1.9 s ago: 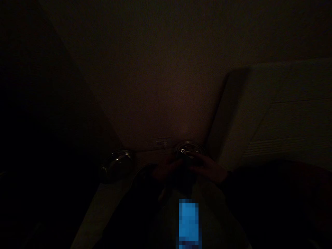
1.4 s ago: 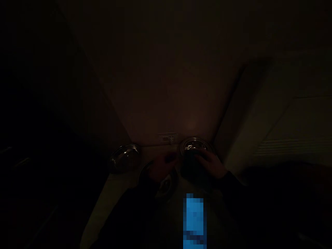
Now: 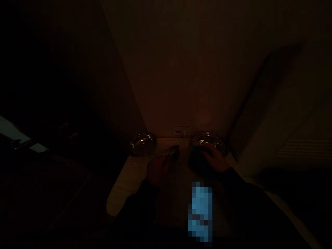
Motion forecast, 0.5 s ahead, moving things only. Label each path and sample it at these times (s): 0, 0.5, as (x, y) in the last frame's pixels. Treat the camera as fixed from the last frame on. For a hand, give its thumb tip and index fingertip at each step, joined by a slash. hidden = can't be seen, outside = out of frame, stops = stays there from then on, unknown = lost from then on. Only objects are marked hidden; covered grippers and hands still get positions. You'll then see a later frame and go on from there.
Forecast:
dark cloth: (200, 161) (194, 157)
left hand: (170, 159)/(172, 155) (161, 140)/(161, 143)
right hand: (201, 151)/(197, 147) (194, 146)/(191, 144)

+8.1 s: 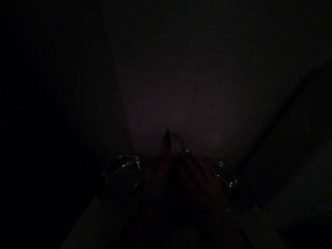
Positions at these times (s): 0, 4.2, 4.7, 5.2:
dark cloth: (184, 190) (176, 188) (180, 189) (185, 190)
right hand: (183, 179)/(174, 162) (174, 185)/(165, 166) (180, 181)/(171, 161) (183, 179)/(173, 159)

